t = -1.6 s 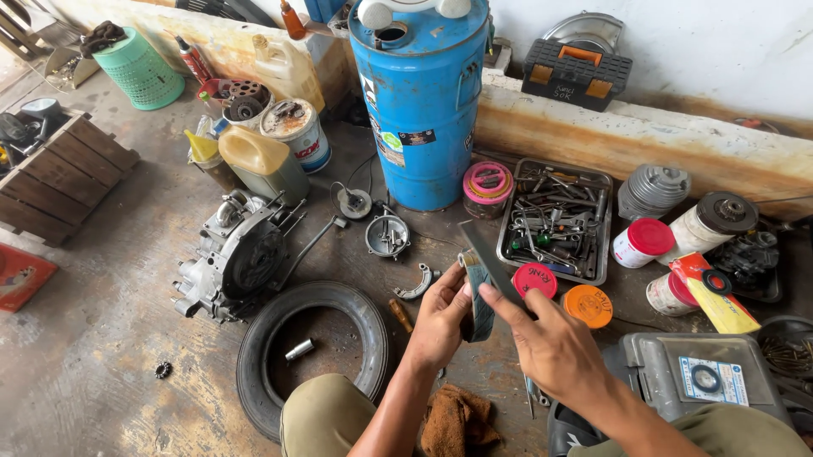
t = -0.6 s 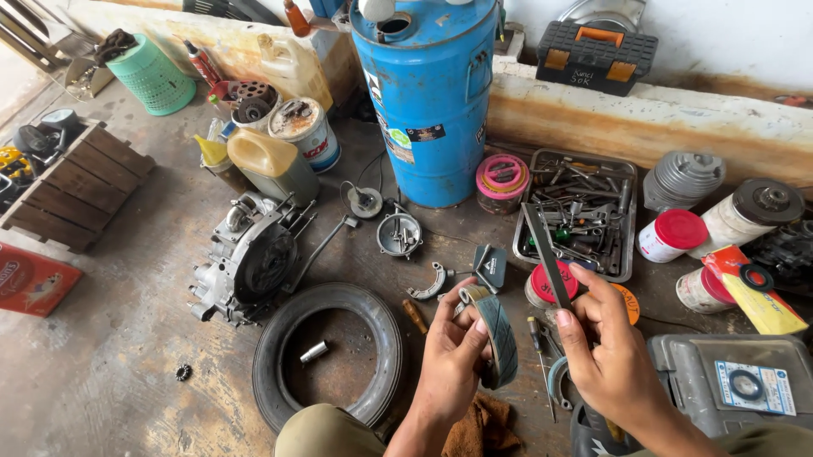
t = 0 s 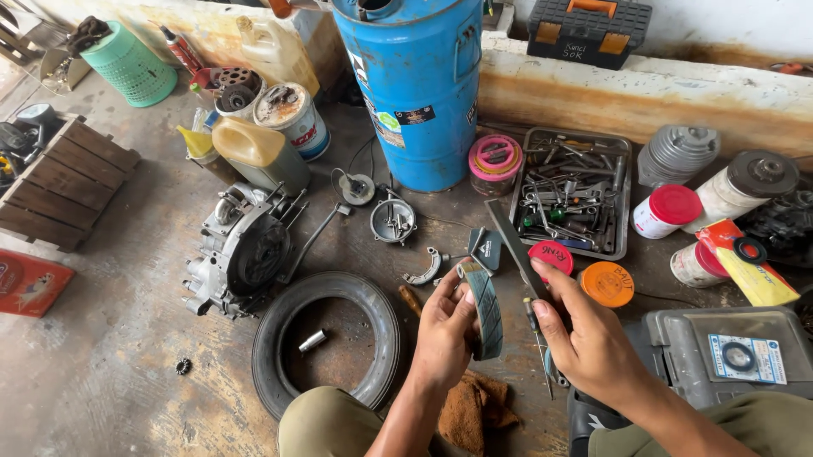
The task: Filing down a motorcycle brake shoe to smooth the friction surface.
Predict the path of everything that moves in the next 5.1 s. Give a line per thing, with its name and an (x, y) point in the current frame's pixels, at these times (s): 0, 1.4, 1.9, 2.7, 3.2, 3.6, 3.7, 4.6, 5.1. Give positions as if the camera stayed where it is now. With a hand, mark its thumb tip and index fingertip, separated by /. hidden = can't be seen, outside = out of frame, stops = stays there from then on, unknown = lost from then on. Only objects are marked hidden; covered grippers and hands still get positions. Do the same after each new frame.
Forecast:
brake shoe with grooved blue-green lining: (485, 307) (470, 288) (464, 285) (461, 279) (478, 284) (481, 282) (464, 278) (470, 280) (473, 279)
flat metal file with yellow and black handle: (539, 292) (501, 316) (494, 318) (501, 338) (508, 320) (512, 317) (504, 341) (504, 335) (504, 334)
left hand: (473, 294)/(472, 262) (469, 285)/(442, 248) (468, 284)/(436, 245) (465, 278)/(435, 244) (481, 290)/(451, 248) (485, 293)/(456, 249) (468, 285)/(437, 243) (482, 294)/(447, 256) (476, 294)/(451, 257)
right hand: (538, 312)/(536, 266) (499, 327)/(492, 299) (494, 329)/(489, 310) (494, 352)/(490, 313) (502, 332)/(498, 297) (504, 331)/(502, 296) (497, 358)/(493, 314) (496, 346)/(495, 306) (496, 350)/(493, 304)

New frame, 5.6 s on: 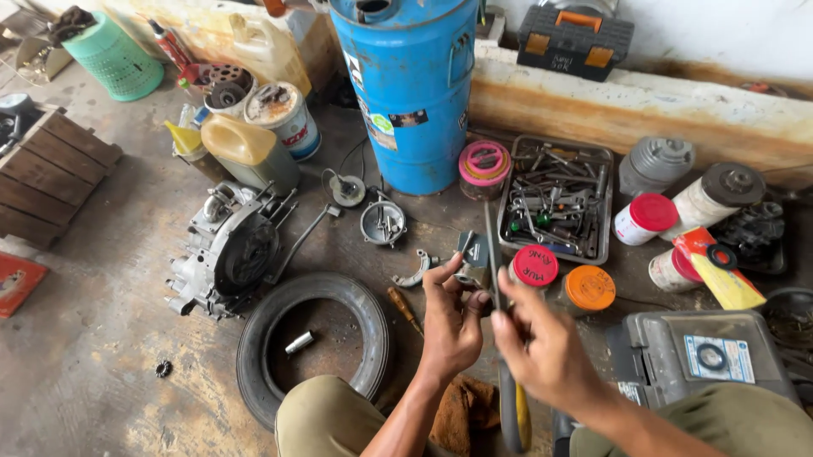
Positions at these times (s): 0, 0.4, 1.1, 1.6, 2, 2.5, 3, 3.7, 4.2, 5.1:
brake shoe with grooved blue-green lining: (474, 293) (479, 286) (484, 293) (485, 294) (475, 287) (460, 278) (466, 279) (453, 277) (457, 283) (460, 282)
flat metal file with yellow and black handle: (500, 310) (541, 300) (548, 287) (533, 289) (509, 303) (497, 324) (494, 304) (490, 326) (489, 312) (503, 325)
left hand: (474, 305)/(458, 258) (477, 292)/(456, 246) (482, 296)/(475, 243) (476, 283)/(473, 246) (465, 279)/(455, 244) (455, 270)/(437, 241) (464, 278)/(443, 242) (445, 270)/(428, 242) (453, 275)/(438, 239) (452, 277)/(439, 240)
right hand: (496, 323)/(498, 276) (538, 312)/(534, 263) (545, 306)/(549, 256) (531, 307)/(529, 263) (507, 319)/(499, 274) (493, 335)/(484, 299) (490, 317)/(485, 277) (485, 338)/(477, 306) (485, 327)/(478, 292) (501, 340)/(485, 297)

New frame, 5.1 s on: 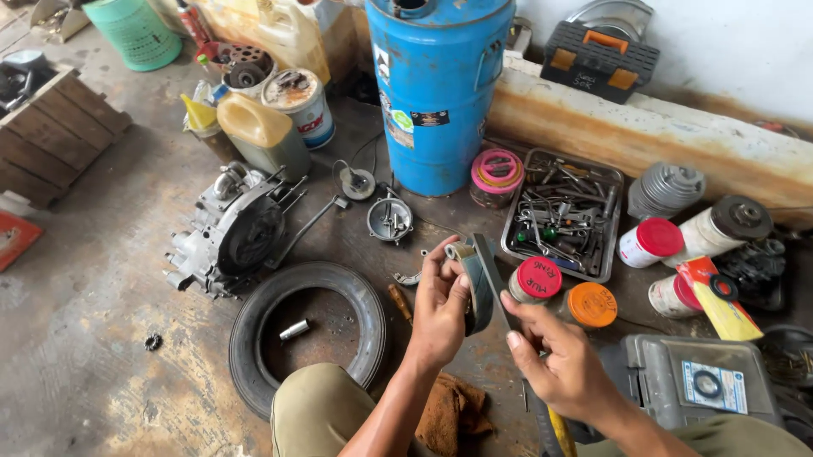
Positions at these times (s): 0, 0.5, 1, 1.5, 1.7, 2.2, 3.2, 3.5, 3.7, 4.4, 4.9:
brake shoe with grooved blue-green lining: (475, 283) (484, 289) (473, 285) (472, 285) (466, 287) (459, 284) (454, 283) (450, 282) (458, 288) (450, 285) (466, 296)
flat metal file with yellow and black handle: (517, 330) (514, 310) (507, 323) (499, 316) (496, 324) (495, 327) (494, 337) (491, 333) (492, 321) (488, 325) (551, 303)
left hand: (468, 277)/(458, 239) (478, 283)/(468, 246) (464, 274)/(451, 245) (464, 274)/(450, 244) (457, 271)/(448, 246) (444, 267)/(437, 245) (436, 265)/(435, 248) (432, 262)/(439, 247) (440, 270)/(444, 260) (433, 265)/(441, 255) (450, 272)/(464, 268)
right hand: (513, 345)/(502, 301) (518, 323)/(502, 282) (513, 337)/(498, 295) (496, 331)/(491, 293) (494, 337)/(488, 301) (488, 344)/(482, 309) (489, 354)/(483, 326) (485, 347)/(479, 323) (487, 335)/(481, 308) (485, 342)/(480, 314) (546, 321)/(557, 279)

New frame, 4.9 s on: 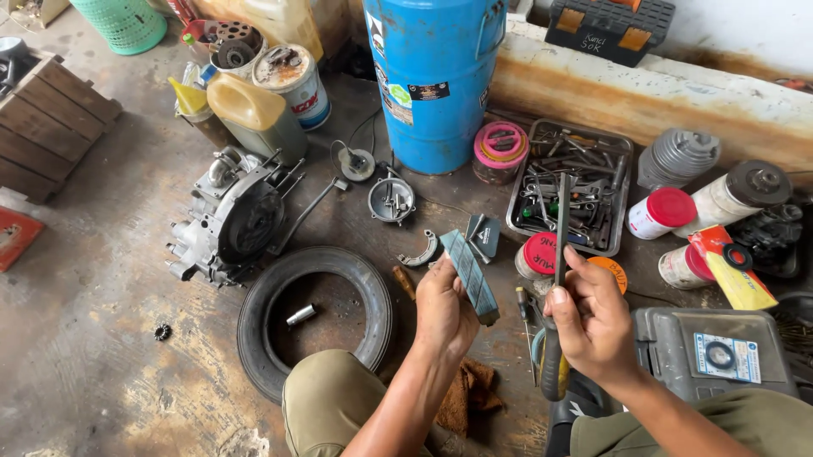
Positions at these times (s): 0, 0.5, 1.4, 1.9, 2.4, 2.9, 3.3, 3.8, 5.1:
brake shoe with grooved blue-green lining: (470, 274) (492, 282) (496, 273) (494, 267) (493, 251) (511, 262) (546, 261) (515, 253) (471, 246)
flat metal file with yellow and black handle: (559, 279) (564, 274) (548, 284) (544, 292) (554, 285) (577, 272) (599, 273) (584, 270) (522, 305)
left hand: (452, 250)/(467, 245) (483, 256)/(498, 252) (486, 259)/(481, 229) (485, 258)/(468, 229) (491, 262)/(463, 253) (528, 288)/(497, 289) (555, 311)/(529, 320) (525, 292)/(509, 234) (474, 256)/(458, 234)
right hand: (554, 298)/(565, 254) (557, 296)/(570, 249) (544, 300)/(543, 256) (539, 305)/(533, 256) (550, 298)/(548, 248) (580, 269)/(576, 227) (604, 271)/(594, 227) (583, 281)/(578, 233) (516, 317)/(514, 273)

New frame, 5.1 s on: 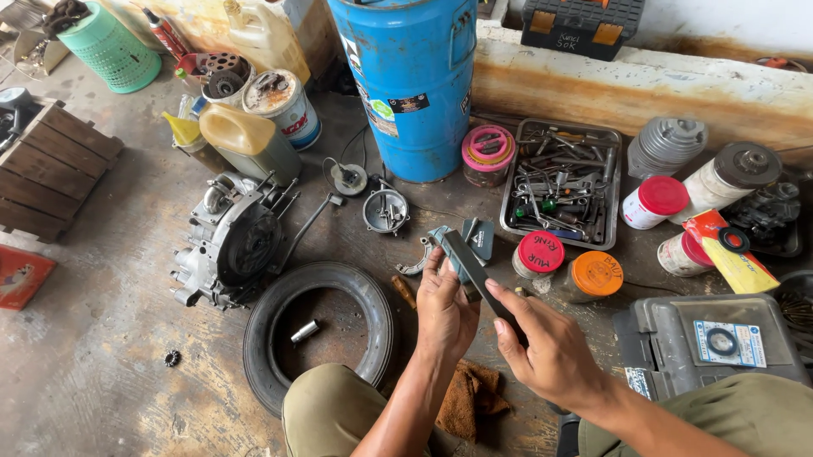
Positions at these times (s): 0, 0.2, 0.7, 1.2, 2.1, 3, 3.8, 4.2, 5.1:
flat metal file with yellow and black handle: (502, 311) (498, 309) (492, 306) (496, 292) (496, 299) (490, 317) (504, 297) (519, 292) (499, 300)
left hand: (456, 266)/(442, 245) (454, 266)/(438, 252) (456, 264)/(441, 247) (462, 267)/(453, 249) (458, 267)/(452, 248) (451, 259)/(451, 240) (456, 261)/(456, 238) (455, 265)/(454, 244) (468, 268)/(468, 243)
right hand: (498, 323)/(491, 280) (499, 320)/(488, 281) (488, 316)/(480, 280) (495, 305)/(488, 274) (495, 309)/(490, 277) (491, 329)/(479, 293) (499, 314)/(496, 272) (516, 311)/(514, 269) (497, 316)/(489, 278)

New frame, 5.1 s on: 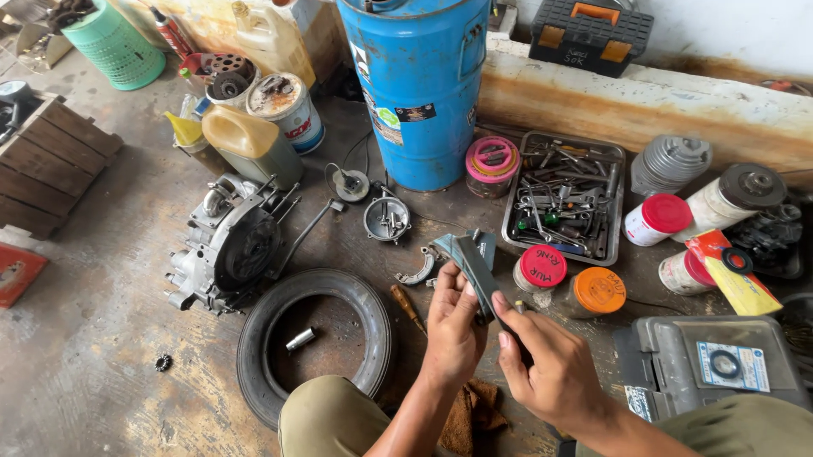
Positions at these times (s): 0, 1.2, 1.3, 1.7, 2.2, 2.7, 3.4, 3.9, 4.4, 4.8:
brake shoe with grooved blue-green lining: (461, 264) (451, 259) (444, 257) (439, 252) (471, 270) (447, 262) (463, 275) (450, 266) (444, 258) (453, 263)
flat metal file with yellow and black handle: (507, 320) (494, 323) (495, 334) (495, 340) (545, 296) (510, 324) (533, 315) (496, 328) (496, 339) (495, 320)
left hand: (474, 285)/(474, 258) (462, 279)/(460, 252) (456, 274)/(453, 244) (449, 275)/(441, 246) (472, 283)/(478, 255) (442, 269)/(455, 251) (456, 273)/(474, 270) (453, 273)/(475, 262) (449, 270)/(469, 268) (459, 274)/(477, 272)
right hand: (504, 336)/(497, 297) (496, 331)/(488, 295) (493, 340)/(487, 302) (493, 354)/(484, 317) (540, 320)/(545, 271) (510, 339)/(502, 294) (530, 334)/(529, 284) (498, 334)/(487, 288) (496, 349)/(485, 302) (498, 339)/(488, 293)

